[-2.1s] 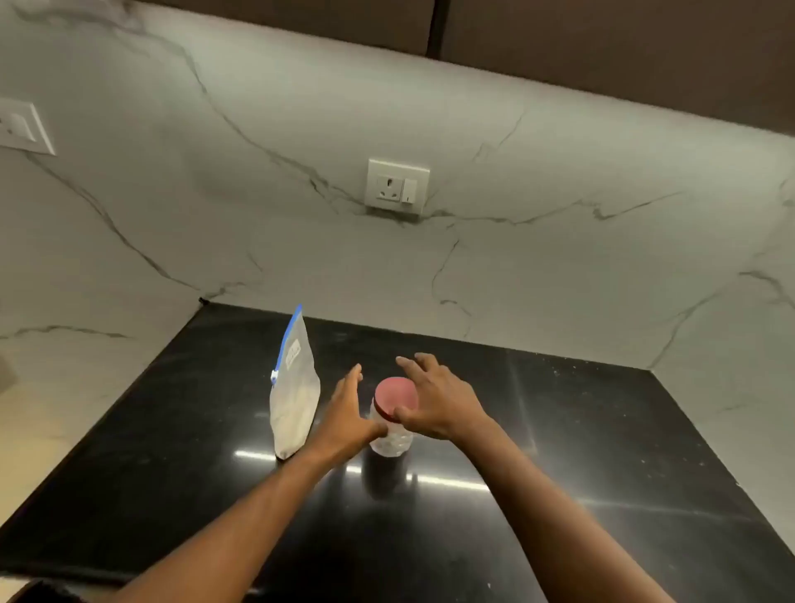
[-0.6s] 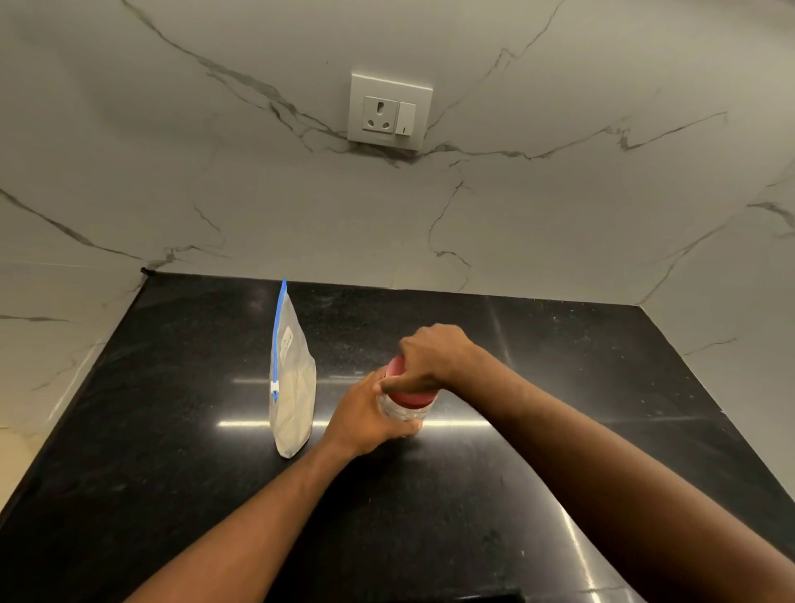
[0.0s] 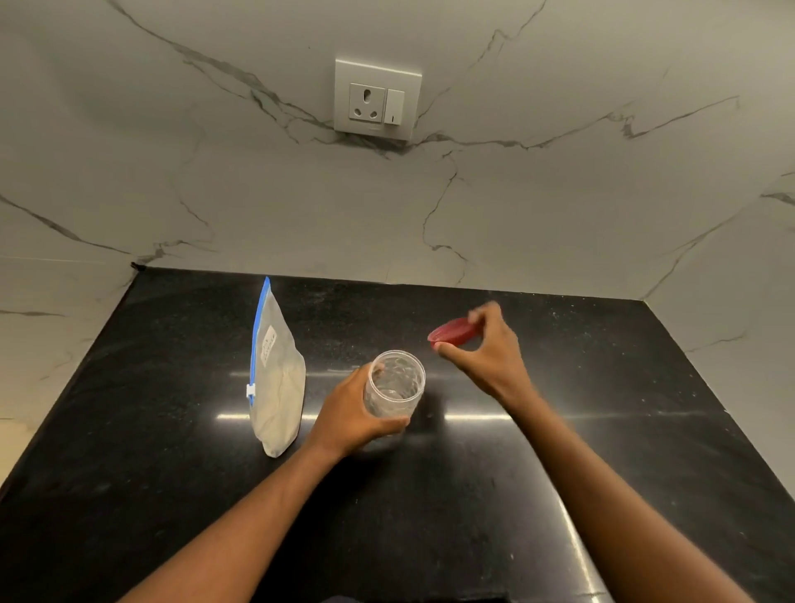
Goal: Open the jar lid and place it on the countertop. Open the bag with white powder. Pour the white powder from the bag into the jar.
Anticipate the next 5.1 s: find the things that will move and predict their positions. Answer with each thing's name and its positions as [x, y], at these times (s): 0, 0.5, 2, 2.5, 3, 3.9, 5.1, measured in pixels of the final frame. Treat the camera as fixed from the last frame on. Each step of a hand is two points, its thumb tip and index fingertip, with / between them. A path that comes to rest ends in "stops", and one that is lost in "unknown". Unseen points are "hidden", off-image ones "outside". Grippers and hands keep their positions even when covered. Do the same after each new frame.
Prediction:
red jar lid: [455, 332] [448, 388] stops
clear plastic bag with blue zipper: [276, 374] [276, 374] [276, 381] [272, 384] [271, 387] [271, 390] [463, 307]
left hand: [410, 424]/[390, 369] [417, 429]/[357, 353] [249, 412]/[234, 404] [242, 339]/[252, 345] [250, 354]/[259, 353] [302, 298]/[273, 317] [536, 213]/[511, 239]
right hand: [437, 349]/[466, 326] [436, 390]/[455, 373] [294, 291]/[278, 286] [254, 335]/[252, 349] [261, 341]/[254, 359] [279, 355]/[280, 368] [518, 310]/[515, 314]

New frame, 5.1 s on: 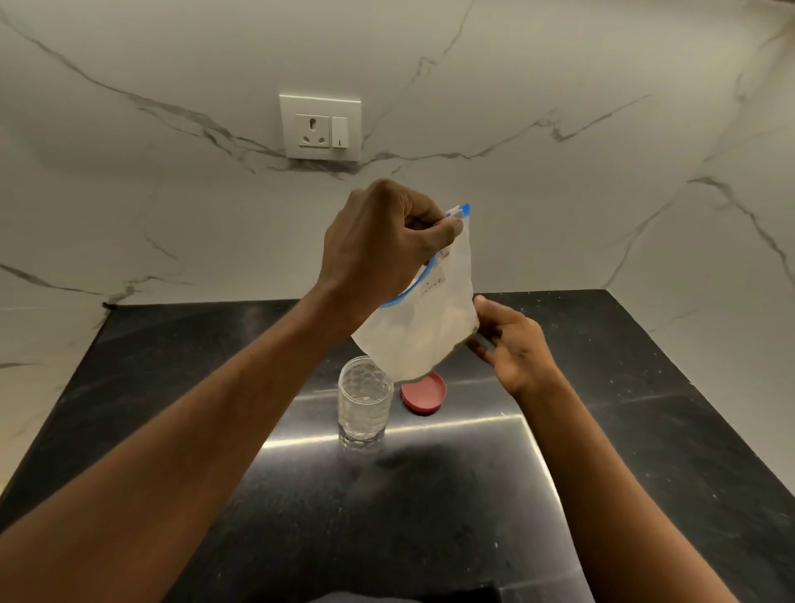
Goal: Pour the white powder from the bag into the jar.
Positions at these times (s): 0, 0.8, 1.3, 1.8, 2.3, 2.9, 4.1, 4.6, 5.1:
clear plastic bag with blue zipper: [422, 308] [444, 318] [442, 334] [429, 331] [427, 326] [423, 322] stops
left hand: [457, 212]/[442, 238] [390, 276]/[394, 280] [365, 325]/[370, 319] [347, 328]/[352, 320] stops
right hand: [472, 305]/[470, 309] [534, 283]/[558, 293] [518, 279]/[530, 277] [495, 273]/[513, 271] [483, 268]/[498, 267] [476, 260]/[486, 261] [472, 253]/[481, 253] [472, 252]/[478, 254] [477, 247]/[480, 251]

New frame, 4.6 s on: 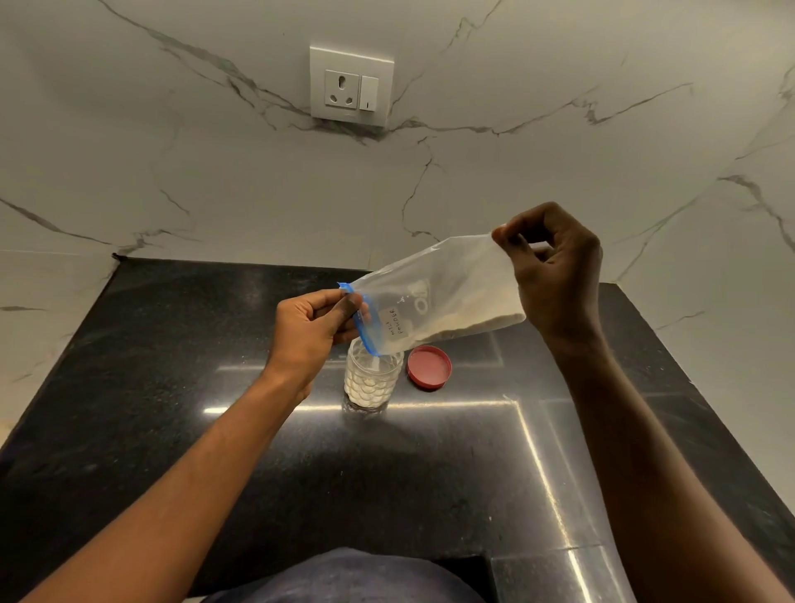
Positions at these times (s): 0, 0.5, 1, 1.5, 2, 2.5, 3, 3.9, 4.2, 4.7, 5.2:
clear plastic bag with blue zipper: [439, 292] [440, 290] [436, 294] [448, 308] [450, 318] [439, 312] [432, 306] [426, 298] stops
left hand: [356, 297]/[361, 289] [359, 296]/[364, 288] [357, 302]/[361, 294] [441, 304]/[403, 237] [487, 268]/[494, 267] [380, 262]/[358, 248] [365, 327]/[370, 314] [362, 324]/[370, 300] stops
right hand: [502, 226]/[508, 229] [507, 222]/[510, 226] [507, 227]/[504, 229] [508, 249]/[512, 249] [489, 304]/[518, 255] [490, 304]/[489, 306] [488, 285]/[480, 293] [478, 270]/[501, 295] [478, 267]/[495, 292] [465, 273]/[478, 298] [469, 267]/[495, 300]

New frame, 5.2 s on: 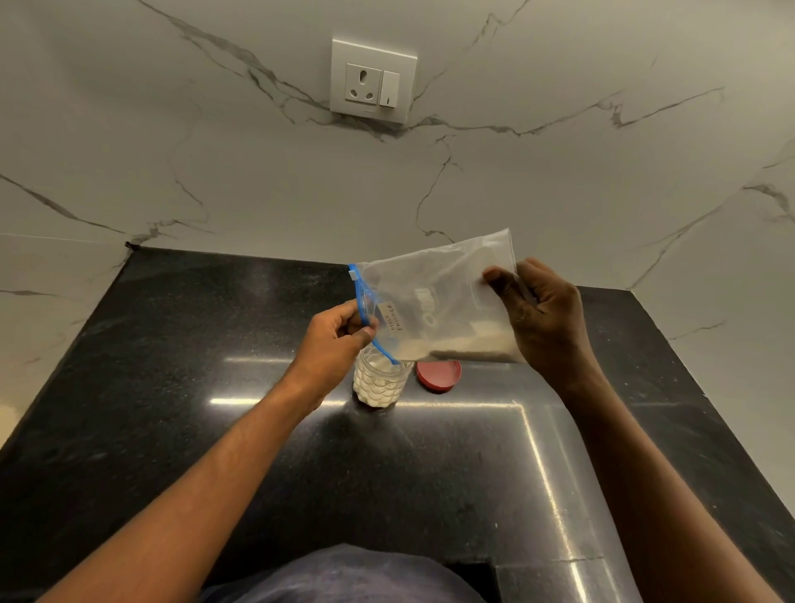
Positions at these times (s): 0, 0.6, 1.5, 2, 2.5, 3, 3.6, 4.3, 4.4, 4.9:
clear plastic bag with blue zipper: [439, 301] [436, 297] [431, 300] [431, 300] [431, 303] [437, 298] [426, 297] [417, 309] [419, 310] [407, 300]
left hand: [372, 325]/[382, 306] [371, 323]/[382, 306] [369, 324]/[379, 309] [371, 323]/[379, 305] [370, 323]/[380, 306] [372, 324]/[381, 307] [370, 325]/[379, 308] [362, 334]/[366, 315] stops
right hand: [489, 272]/[514, 306] [487, 268]/[510, 302] [478, 270]/[508, 306] [476, 271]/[509, 307] [473, 273]/[507, 306] [479, 269]/[509, 306] [462, 268]/[483, 299] [446, 346]/[454, 291] [469, 344]/[469, 299] [459, 320]/[473, 321]

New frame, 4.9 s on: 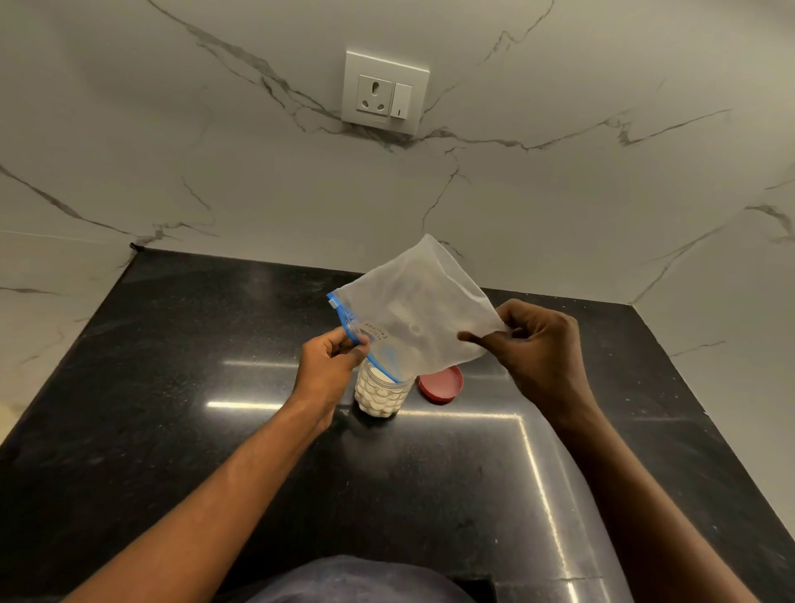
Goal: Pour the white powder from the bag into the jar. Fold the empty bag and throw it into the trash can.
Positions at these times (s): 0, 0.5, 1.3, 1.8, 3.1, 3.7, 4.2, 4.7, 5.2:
clear plastic bag with blue zipper: [414, 311] [417, 307] [424, 320] [418, 324] [451, 295] [374, 378] [385, 354] [411, 345] [391, 336]
left hand: [367, 344]/[369, 328] [366, 342]/[368, 326] [372, 347]/[376, 330] [379, 354]/[381, 338] [428, 235]/[425, 239] [439, 307]/[436, 295] [438, 296]/[435, 294] [374, 287]/[380, 270] [376, 317]/[378, 301]
right hand: [466, 334]/[481, 335] [485, 331]/[480, 330] [471, 310]/[474, 310] [454, 318]/[454, 310] [523, 310]/[524, 305] [474, 298]/[465, 290] [470, 298]/[459, 297] [498, 292]/[484, 294] [424, 334]/[423, 314]

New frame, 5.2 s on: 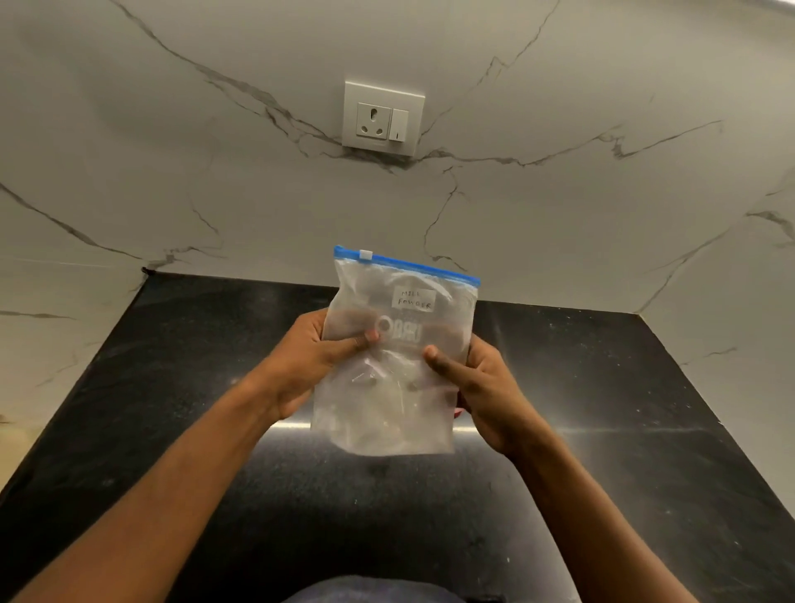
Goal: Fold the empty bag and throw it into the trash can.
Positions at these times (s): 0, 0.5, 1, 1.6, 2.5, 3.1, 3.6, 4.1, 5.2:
clear plastic bag with blue zipper: [394, 353] [418, 337] [396, 320] [409, 357] [391, 341] [404, 351] [401, 353] [396, 377] outside
left hand: [378, 334]/[381, 318] [324, 379]/[356, 322] [369, 322]/[372, 315] [401, 334]/[409, 331] [373, 316]/[389, 319] [381, 349]/[401, 334] [386, 337]/[391, 332] [392, 353]/[397, 349] outside
right hand: [426, 350]/[425, 330] [455, 357]/[446, 346] [456, 354]/[446, 325] [415, 353]/[433, 316] [390, 391]/[411, 316] [423, 368]/[414, 345] [430, 360]/[408, 344] [404, 368]/[402, 358] outside

